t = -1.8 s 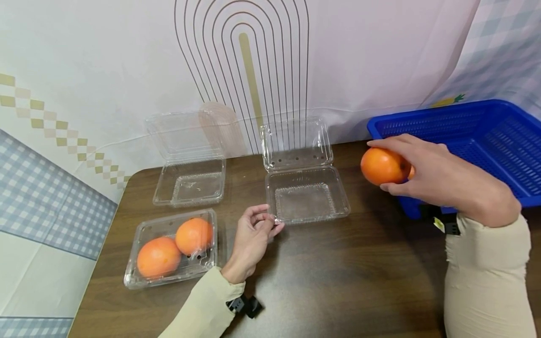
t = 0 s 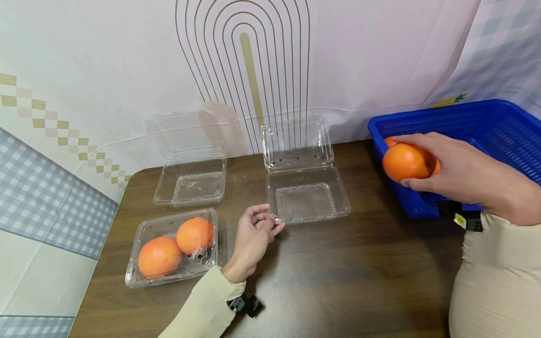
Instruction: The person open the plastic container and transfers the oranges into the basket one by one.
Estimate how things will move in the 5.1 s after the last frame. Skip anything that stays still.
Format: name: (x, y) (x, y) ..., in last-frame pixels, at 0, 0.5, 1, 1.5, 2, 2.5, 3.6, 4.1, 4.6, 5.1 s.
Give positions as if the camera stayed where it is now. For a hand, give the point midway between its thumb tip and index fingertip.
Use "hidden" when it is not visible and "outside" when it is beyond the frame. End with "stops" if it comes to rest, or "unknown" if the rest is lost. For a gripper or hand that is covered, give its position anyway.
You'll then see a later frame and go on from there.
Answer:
orange: (407, 163) (410, 164) (417, 165) (422, 166) (427, 167) (430, 171) (430, 177) (434, 188) stops
right hand: (398, 163) (403, 164) (408, 164) (414, 165) (421, 165) (425, 168) (424, 173) (427, 175) (427, 178) (428, 179)

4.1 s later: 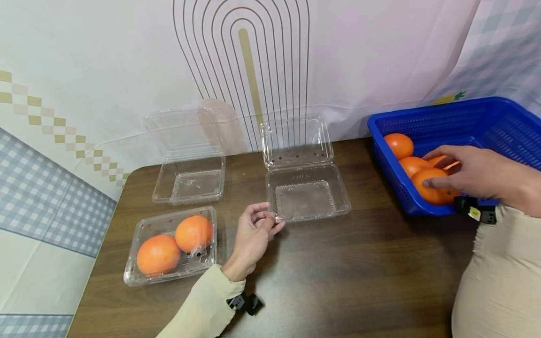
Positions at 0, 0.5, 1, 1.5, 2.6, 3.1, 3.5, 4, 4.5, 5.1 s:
orange: (413, 168) (413, 168) (413, 168) (413, 168) (413, 168) (413, 168) (412, 165) (436, 157) stops
right hand: (427, 173) (427, 176) (427, 177) (429, 178) (423, 184) (418, 173) (415, 168) (423, 172) stops

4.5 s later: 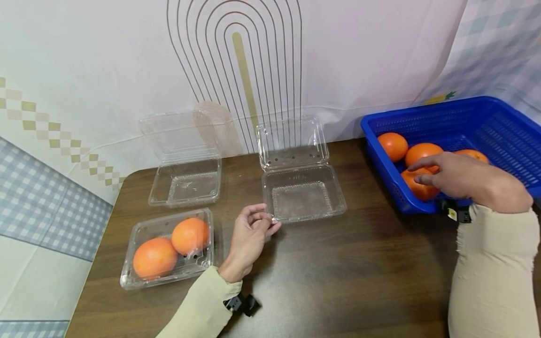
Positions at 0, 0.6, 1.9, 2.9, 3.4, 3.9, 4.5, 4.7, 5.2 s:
empty clear plastic container: (298, 172) (298, 172) (298, 172) (298, 172) (288, 164) (278, 160) (262, 157) (257, 156) (239, 158)
empty clear plastic container: (186, 163) (186, 163) (186, 163) (186, 163) (186, 163) (186, 163) (186, 163) (186, 163) (172, 168)
left hand: (271, 212) (271, 213) (270, 210) (272, 209) (259, 207) (246, 216) (184, 232) (153, 239) (135, 253)
right hand: (415, 175) (413, 172) (366, 156) (328, 174) (319, 166) (307, 161) (291, 157) (285, 156) (270, 156)

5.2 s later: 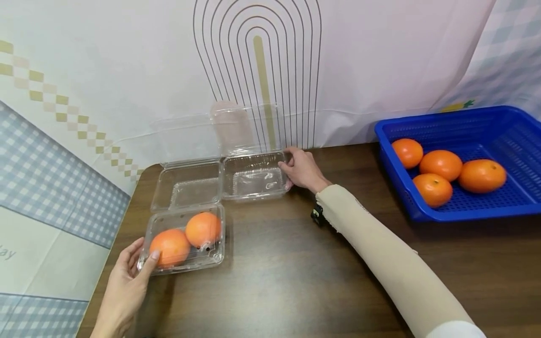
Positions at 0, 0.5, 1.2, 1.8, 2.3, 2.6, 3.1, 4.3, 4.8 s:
empty clear plastic container: (252, 157) (237, 157) (227, 158) stops
empty clear plastic container: (188, 164) (173, 167) (162, 170) (161, 187) stops
clear plastic container with oranges: (184, 239) (189, 241) (215, 237) (245, 233) (264, 231) (279, 231) (302, 227) (312, 215) (312, 215)
orange: (204, 230) (209, 232) (234, 228) (264, 225) (281, 223) (295, 221) (315, 219) (328, 205) (329, 206)
left hand: (150, 243) (158, 246) (186, 241) (217, 234) (235, 232) (249, 229) (274, 232) (290, 221) (285, 218)
right hand: (282, 156) (269, 158) (261, 156) (284, 177) (294, 219) (309, 238) (332, 240) (351, 217) (348, 219)

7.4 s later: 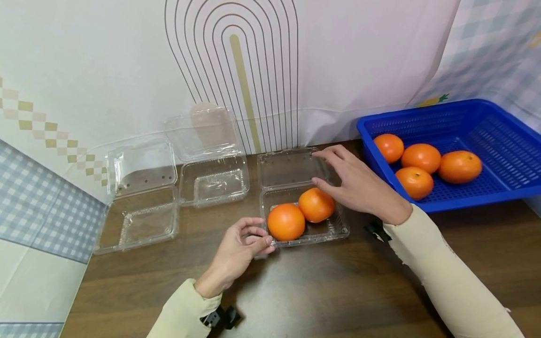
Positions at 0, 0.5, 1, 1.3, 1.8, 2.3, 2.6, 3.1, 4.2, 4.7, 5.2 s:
orange: (316, 205) (316, 205) (316, 205) (316, 205) (316, 206) (316, 205) (316, 205) (317, 203) (320, 197) stops
right hand: (315, 169) (315, 187) (315, 206) (315, 210) (316, 212) (314, 212) (314, 211) (315, 209) (317, 202) stops

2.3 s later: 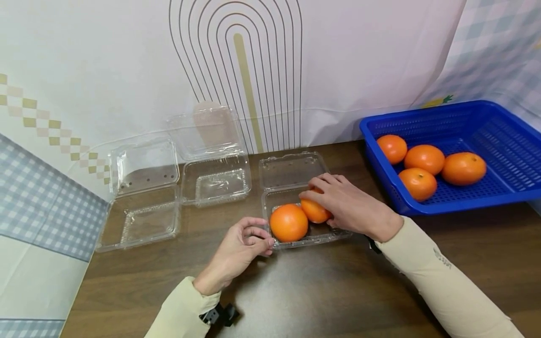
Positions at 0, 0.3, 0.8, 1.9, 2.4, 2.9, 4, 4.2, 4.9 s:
orange: (318, 206) (318, 206) (319, 203) (323, 197) (324, 196) (325, 195) (328, 194) (329, 195) (334, 192)
right hand: (316, 212) (316, 211) (317, 209) (320, 203) (321, 203) (322, 202) (327, 200) (327, 200) (331, 196)

